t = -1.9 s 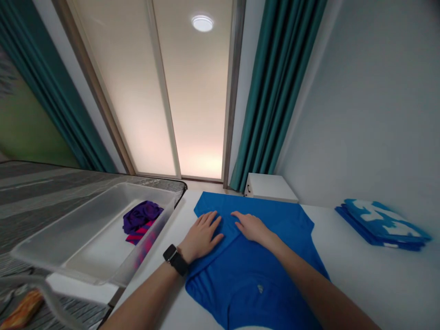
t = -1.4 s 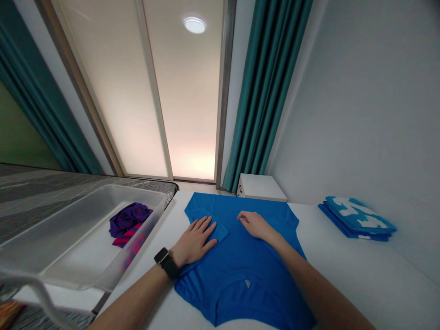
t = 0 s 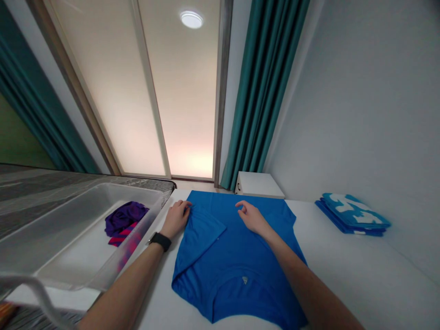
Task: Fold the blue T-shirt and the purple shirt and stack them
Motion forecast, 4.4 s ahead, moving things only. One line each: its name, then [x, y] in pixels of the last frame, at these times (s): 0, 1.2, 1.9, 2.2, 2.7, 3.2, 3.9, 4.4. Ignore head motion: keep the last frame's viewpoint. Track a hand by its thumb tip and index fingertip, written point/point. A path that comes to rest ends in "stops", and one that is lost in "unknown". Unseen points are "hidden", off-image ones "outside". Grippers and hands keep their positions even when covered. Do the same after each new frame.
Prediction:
left hand: [189, 208]/[192, 206] [199, 204]/[202, 203] [199, 203]/[201, 200] [202, 224]/[202, 211] [188, 267]/[191, 235] [174, 285]/[175, 280] [171, 272]/[175, 272] [193, 256]/[195, 230]
right hand: [240, 211]/[235, 207] [211, 241]/[206, 227] [213, 237]/[209, 223] [225, 222]/[226, 226] [223, 224]/[224, 228] [215, 231]/[210, 223] [186, 260]/[189, 234] [191, 233]/[187, 219]

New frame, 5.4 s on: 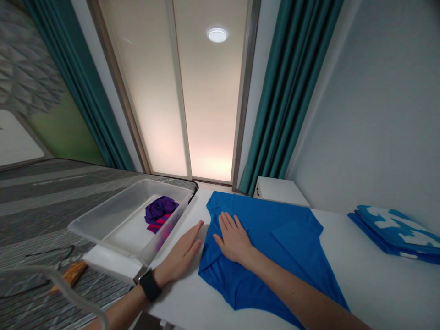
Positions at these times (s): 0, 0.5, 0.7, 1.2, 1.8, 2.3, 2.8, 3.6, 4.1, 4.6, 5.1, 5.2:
blue T-shirt: [265, 250] [265, 250] [265, 250] [265, 253] [265, 252] [264, 253] [263, 252] [263, 252] [262, 256] [265, 267] stops
left hand: [200, 240]/[204, 221] [209, 256]/[216, 236] [206, 249]/[213, 233] [206, 248]/[206, 252] [204, 266]/[206, 268] [204, 265]/[202, 272] [243, 265]/[245, 240] [247, 288]/[249, 251] [245, 300]/[249, 263] [244, 310]/[251, 272] [233, 272]/[238, 245] [234, 276]/[239, 248]
right hand: [214, 234]/[220, 216] [211, 253]/[216, 231] [213, 255]/[217, 233] [227, 262]/[226, 239] [220, 281]/[220, 250] [221, 282]/[220, 251] [249, 269]/[251, 242] [273, 280]/[268, 252] [280, 303]/[277, 265] [284, 321]/[278, 276] [279, 292]/[274, 259] [280, 296]/[275, 261]

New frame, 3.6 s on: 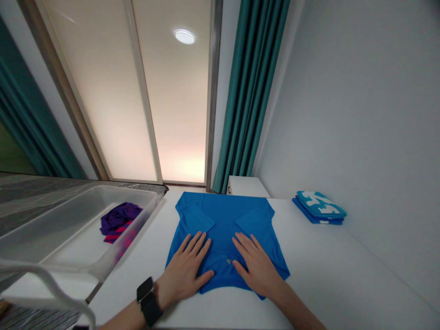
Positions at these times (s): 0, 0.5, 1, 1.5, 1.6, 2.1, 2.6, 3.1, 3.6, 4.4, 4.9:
blue T-shirt: [226, 240] [225, 244] [227, 252] [225, 253] [226, 255] [226, 262] [226, 266] [224, 261] stops
left hand: [211, 274]/[214, 242] [210, 285]/[213, 252] [208, 293]/[214, 259] [200, 264]/[205, 240] [200, 268]/[205, 242] [197, 283]/[204, 253] [194, 291]/[203, 259] [206, 257]/[212, 234] [206, 218]/[206, 206] [190, 200]/[188, 194] [189, 199]/[187, 193]
right hand: [233, 262]/[230, 239] [238, 278]/[237, 249] [240, 291]/[238, 258] [238, 271]/[236, 244] [238, 273]/[236, 246] unknown

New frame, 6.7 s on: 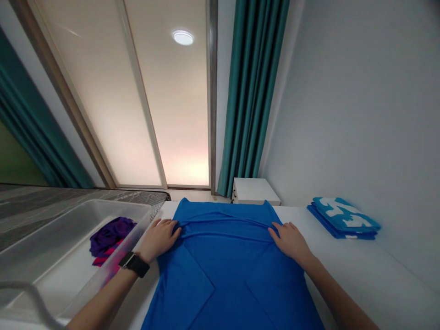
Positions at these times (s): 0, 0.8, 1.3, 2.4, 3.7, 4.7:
blue T-shirt: [230, 272] [231, 272] [230, 272] [232, 276] [233, 270] [233, 256]
left hand: [181, 229]/[179, 226] [182, 202]/[183, 203] [182, 204]/[183, 201] [227, 249]/[233, 250] [210, 217]/[211, 218] [185, 177]/[184, 176]
right hand: [269, 229]/[272, 225] [277, 229]/[276, 230] [277, 229]/[276, 230] [276, 229]/[275, 229] [277, 201]/[276, 201] [273, 182]/[273, 181]

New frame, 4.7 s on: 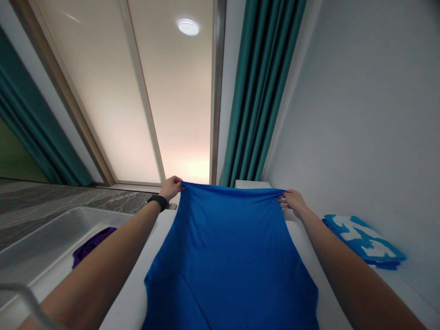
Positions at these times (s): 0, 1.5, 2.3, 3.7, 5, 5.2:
blue T-shirt: [232, 269] [228, 292] [227, 294] [226, 296] [230, 282] [232, 280]
left hand: [183, 184]/[182, 183] [175, 230]/[173, 224] [170, 234]/[170, 231] [167, 232]/[168, 234] [171, 228]/[171, 222] [180, 216]/[179, 211]
right hand: [281, 194]/[280, 193] [292, 240]/[286, 234] [296, 248]/[290, 241] [253, 250]/[248, 248] [189, 213]/[188, 216] [188, 213]/[188, 216]

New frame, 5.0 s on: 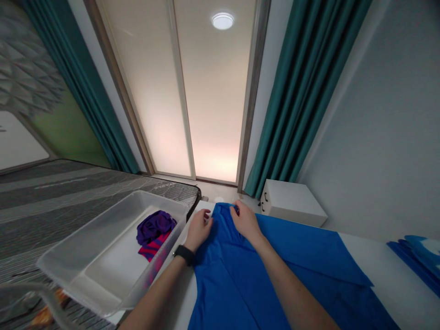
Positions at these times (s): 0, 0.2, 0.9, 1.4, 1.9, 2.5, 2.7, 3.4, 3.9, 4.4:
blue T-shirt: [275, 284] [277, 283] [276, 280] [275, 281] [276, 282] [275, 282] [274, 282] [273, 291] [271, 295] [271, 295]
left hand: [211, 218]/[211, 213] [218, 208]/[216, 203] [214, 205]/[215, 208] [216, 200]/[215, 203] [216, 204]/[216, 208] [215, 205]/[216, 207] [214, 205]/[216, 206] [216, 203]/[215, 203] [229, 219]/[226, 207] [230, 220]/[225, 208]
right hand: [232, 206]/[230, 209] [231, 206]/[230, 209] [213, 232]/[212, 230] [216, 241]/[202, 238] [215, 244]/[207, 240] [208, 251]/[204, 230] [206, 253]/[203, 230] [266, 229]/[269, 217] [274, 233]/[278, 221] [289, 236]/[293, 224]

